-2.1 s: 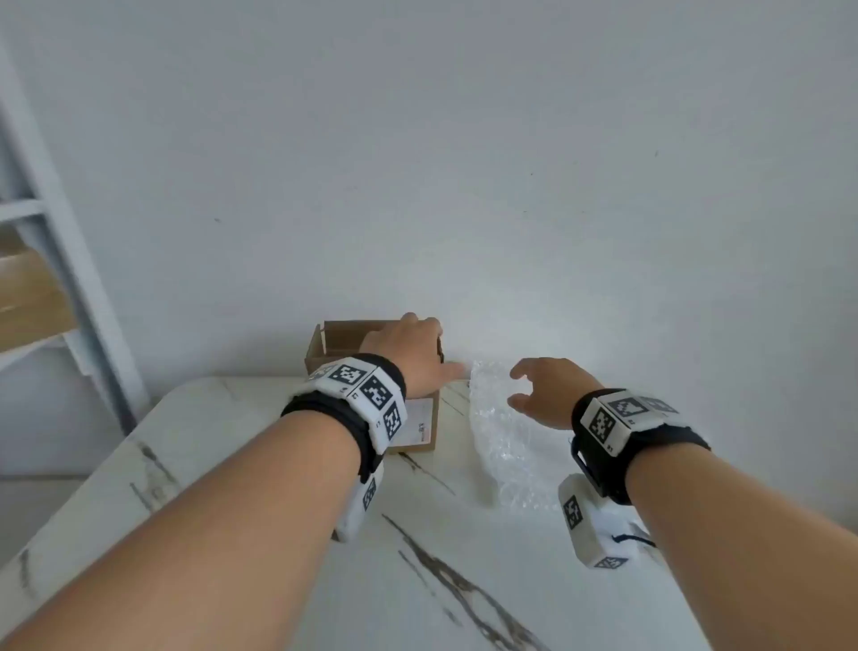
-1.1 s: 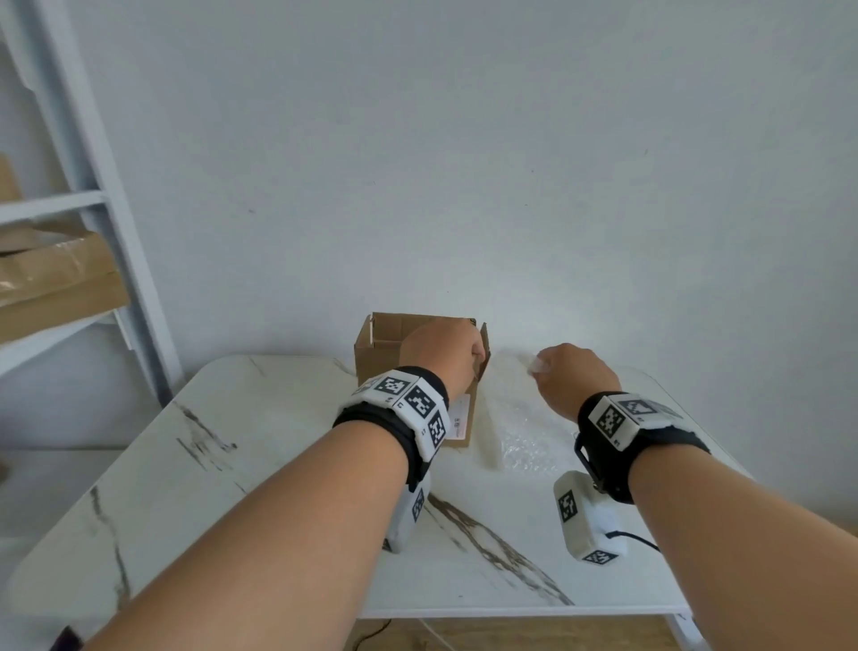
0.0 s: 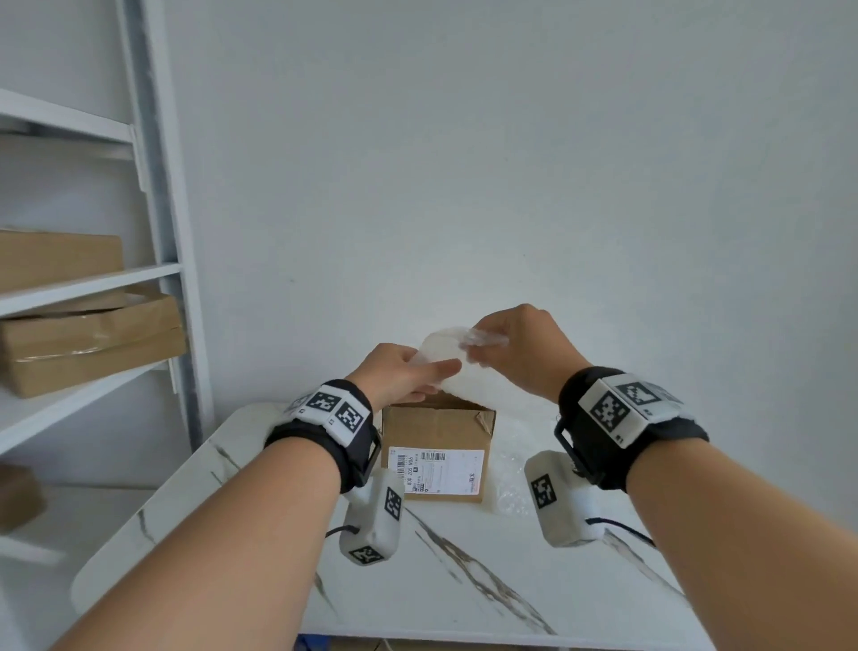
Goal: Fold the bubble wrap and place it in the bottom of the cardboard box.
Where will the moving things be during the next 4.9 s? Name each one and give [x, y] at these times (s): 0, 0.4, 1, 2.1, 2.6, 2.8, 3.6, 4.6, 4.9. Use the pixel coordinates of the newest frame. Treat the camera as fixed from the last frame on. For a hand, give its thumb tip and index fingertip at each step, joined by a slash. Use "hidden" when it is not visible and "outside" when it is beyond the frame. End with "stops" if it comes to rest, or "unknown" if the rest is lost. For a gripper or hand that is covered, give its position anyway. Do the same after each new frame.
open cardboard box: [438, 450] [438, 450] [438, 450] [438, 450] [437, 431] [439, 434] [431, 450] [436, 442] [433, 440]
clear bubble wrap sheet: [469, 365] [462, 383] [459, 363] [456, 351] [445, 356] [452, 390] [422, 435] [413, 452] [408, 453]
left hand: [460, 363]/[444, 370] [423, 353]/[415, 352] [439, 358]/[412, 328] [433, 355]/[428, 342] [415, 387]/[406, 349] [411, 398]/[413, 404] [411, 396]/[410, 397] [416, 409]/[413, 415] [407, 409]/[398, 420]
right hand: [469, 347]/[469, 357] [466, 364]/[488, 377] [479, 358]/[496, 313] [456, 357]/[470, 338] [465, 355]/[466, 360] [472, 396]/[459, 383] [443, 443]/[430, 426] [422, 459]/[435, 467] [418, 455]/[420, 475]

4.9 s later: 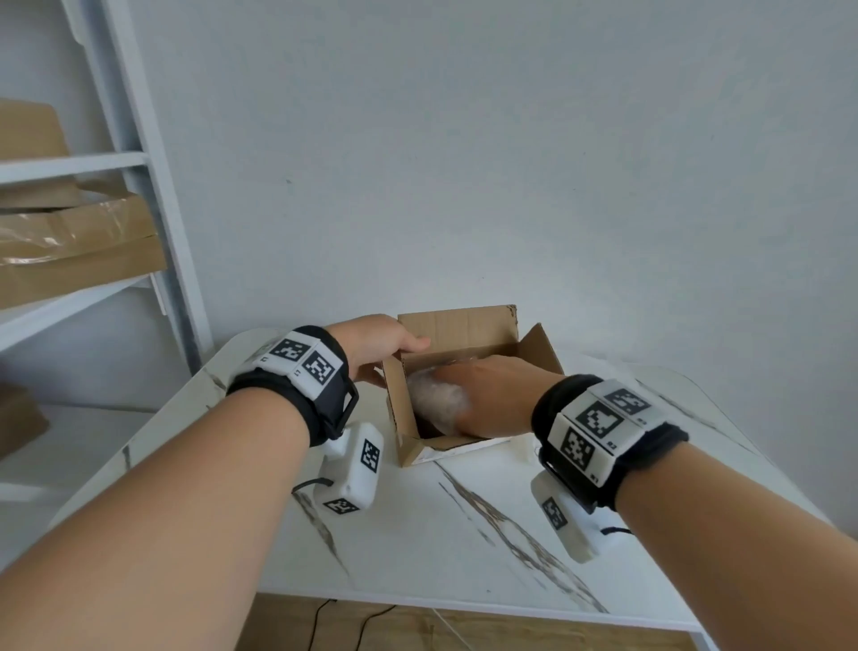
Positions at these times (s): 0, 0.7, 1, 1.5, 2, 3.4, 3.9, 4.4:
open cardboard box: [469, 385] [467, 388] [473, 387] [470, 386] [469, 392] [476, 398] [481, 400] [480, 389]
clear bubble wrap sheet: [437, 400] [445, 404] [440, 410] [435, 405] [457, 396] [443, 409] [429, 409] [439, 415]
left hand: [433, 343]/[421, 355] [435, 348]/[406, 357] [439, 348]/[406, 352] [443, 344]/[415, 356] [441, 347]/[411, 351] [445, 351]/[418, 362] [454, 346]/[421, 356] [452, 345]/[408, 344]
right hand: [446, 399]/[448, 421] [457, 391]/[444, 377] [447, 405]/[423, 402] [422, 421]/[417, 416] [459, 386]/[460, 377] [480, 411]/[428, 431] [453, 441]/[433, 436] [480, 437]/[458, 430]

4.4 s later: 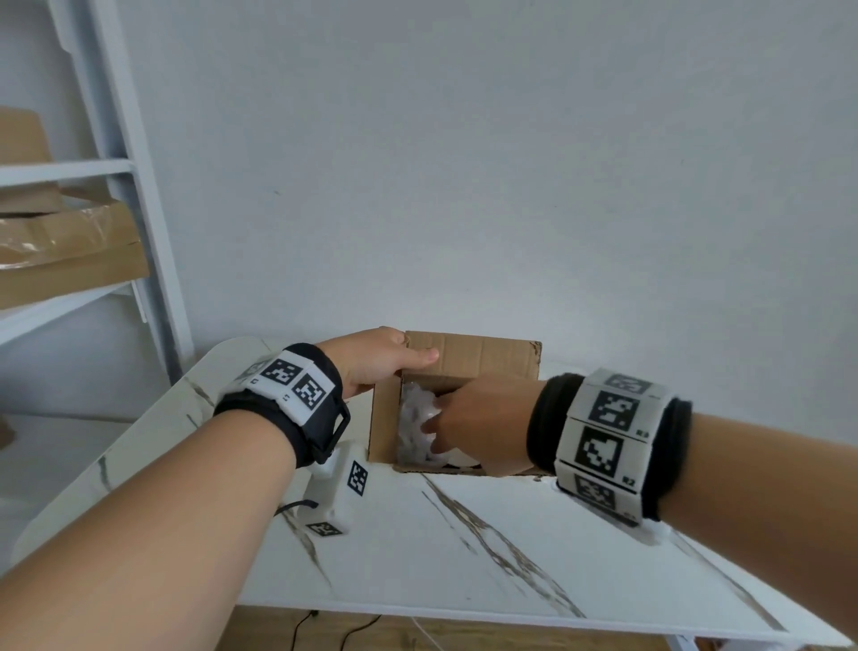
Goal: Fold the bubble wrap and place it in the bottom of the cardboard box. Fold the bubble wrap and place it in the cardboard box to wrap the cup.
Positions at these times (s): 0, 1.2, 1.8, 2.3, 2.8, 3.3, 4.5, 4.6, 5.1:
open cardboard box: [463, 400] [459, 411] [466, 412] [465, 431] stops
clear bubble wrap sheet: hidden [561, 442] [561, 442] [573, 440] [581, 294] [488, 331] [483, 250] [481, 214] [493, 236]
left hand: [436, 356]/[392, 355] [400, 365]/[400, 331] [382, 357]/[407, 354] [423, 362]/[426, 336] [475, 260]/[474, 251] [468, 304]/[466, 255] [465, 251]/[451, 261] [458, 225]/[448, 227] [446, 253]/[437, 264]
right hand: [462, 446]/[442, 440] [502, 364]/[490, 380] [527, 451]/[554, 416] [572, 421]/[570, 438] [596, 292]/[584, 314] [512, 317]/[498, 322] [514, 200]/[548, 156] [514, 191]/[577, 143] [522, 254]/[498, 252]

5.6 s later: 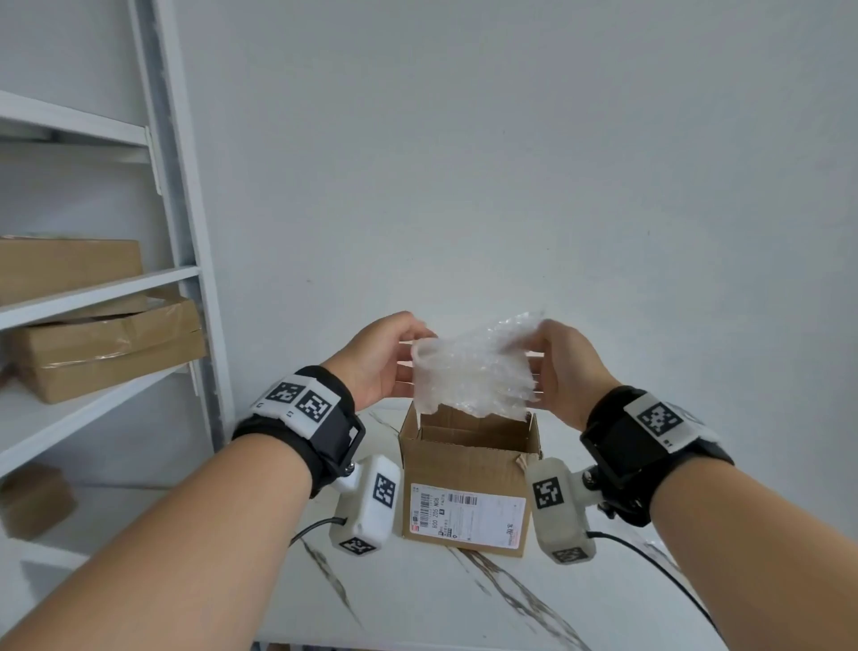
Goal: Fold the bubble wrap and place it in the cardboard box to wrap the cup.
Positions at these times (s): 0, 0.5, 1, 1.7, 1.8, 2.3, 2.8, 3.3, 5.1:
open cardboard box: [469, 481] [469, 481] [469, 481] [469, 481] [469, 481] [470, 479] [471, 464] [462, 462] [480, 493]
clear bubble wrap sheet: [475, 369] [469, 360] [467, 346] [476, 360] [479, 352] [502, 394] [509, 411] [499, 428] [487, 466]
left hand: [433, 335]/[440, 345] [442, 349]/[436, 335] [443, 330]/[457, 303] [467, 365]/[473, 355] [455, 364]/[462, 355] [438, 437]/[461, 426] [412, 391]/[446, 393] [434, 417]/[422, 423] [429, 435]/[436, 447]
right hand: [522, 339]/[496, 350] [492, 369]/[499, 321] [479, 360]/[477, 335] [471, 365]/[464, 339] [475, 353]/[470, 334] [498, 379]/[511, 392] [510, 409]/[535, 406] [513, 422]/[517, 417] [515, 461]/[508, 461]

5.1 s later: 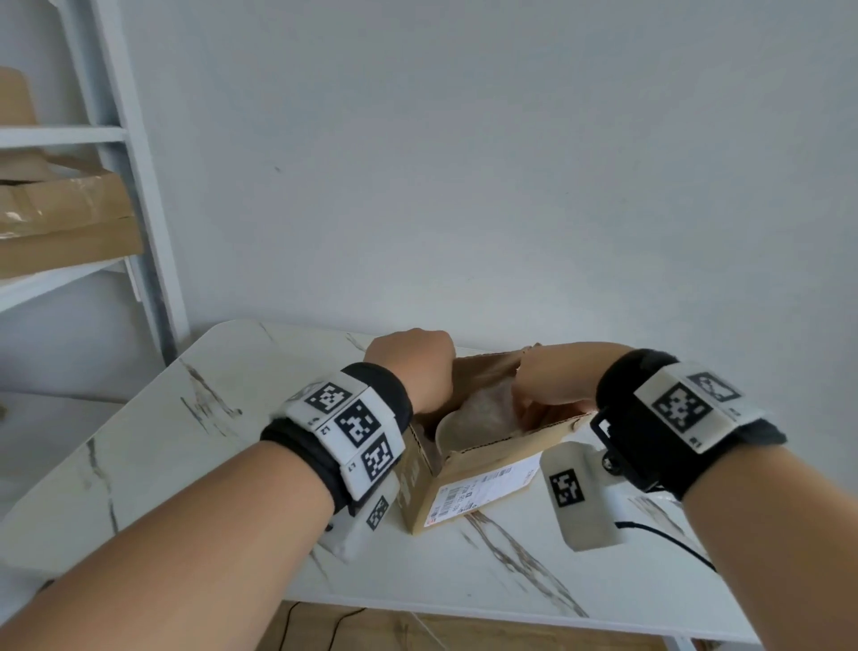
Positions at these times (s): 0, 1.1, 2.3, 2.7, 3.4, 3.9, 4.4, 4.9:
open cardboard box: [483, 446] [493, 444] [497, 435] [497, 434] [498, 434] [497, 424] [493, 425] [492, 418]
clear bubble wrap sheet: [488, 411] [483, 432] [493, 415] [491, 413] [489, 414] [484, 411] [505, 420] [488, 410]
left hand: [421, 370]/[429, 386] [444, 370]/[451, 389] [460, 367]/[463, 364] [466, 367]/[463, 376] [461, 366]/[471, 384] [462, 365]/[477, 377] [461, 367]/[486, 374] [457, 367]/[478, 381]
right hand: [522, 408]/[517, 408] [516, 441]/[506, 429] [512, 440]/[501, 426] [493, 442]/[492, 403] [509, 434]/[498, 407] [501, 428]/[497, 418] [517, 415]/[495, 401] [493, 418]/[482, 405]

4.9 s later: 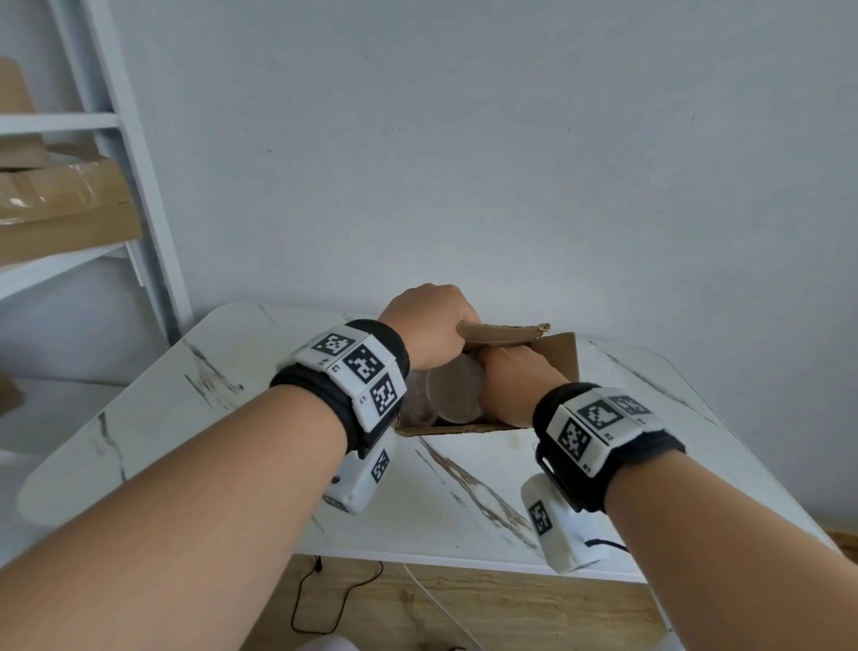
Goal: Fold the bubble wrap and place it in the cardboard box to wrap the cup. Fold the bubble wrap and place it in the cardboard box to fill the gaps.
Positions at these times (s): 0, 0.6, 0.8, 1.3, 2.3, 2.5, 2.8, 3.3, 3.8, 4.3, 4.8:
open cardboard box: [476, 383] [475, 383] [474, 378] [471, 372] [467, 369] [464, 366] [464, 361] [462, 362] stops
clear bubble wrap sheet: [476, 378] [486, 372] [487, 371] [497, 390] [488, 377] [486, 363] hidden hidden hidden hidden hidden
clear bubble wrap sheet: hidden hidden hidden hidden hidden [564, 403] [564, 403] [564, 403] [602, 315] [498, 306] [495, 284]
left hand: [444, 336]/[464, 350] [445, 334]/[470, 346] [445, 332]/[465, 346] [444, 332]/[466, 348] [448, 322]/[453, 326] [430, 314]/[443, 304] [389, 309]/[427, 284] [382, 318]/[423, 303] [403, 250]/[428, 230] [479, 234]/[464, 245] [444, 261]/[478, 222]
right hand: [480, 386]/[471, 375] [485, 397]/[480, 386] [483, 404]/[480, 380] [505, 365]/[502, 379] [509, 361]/[486, 365] [510, 346]/[499, 358] [559, 301]/[538, 304] [552, 419]/[565, 407] [624, 331]/[611, 348] [503, 306]/[493, 310] [488, 314]/[511, 226]

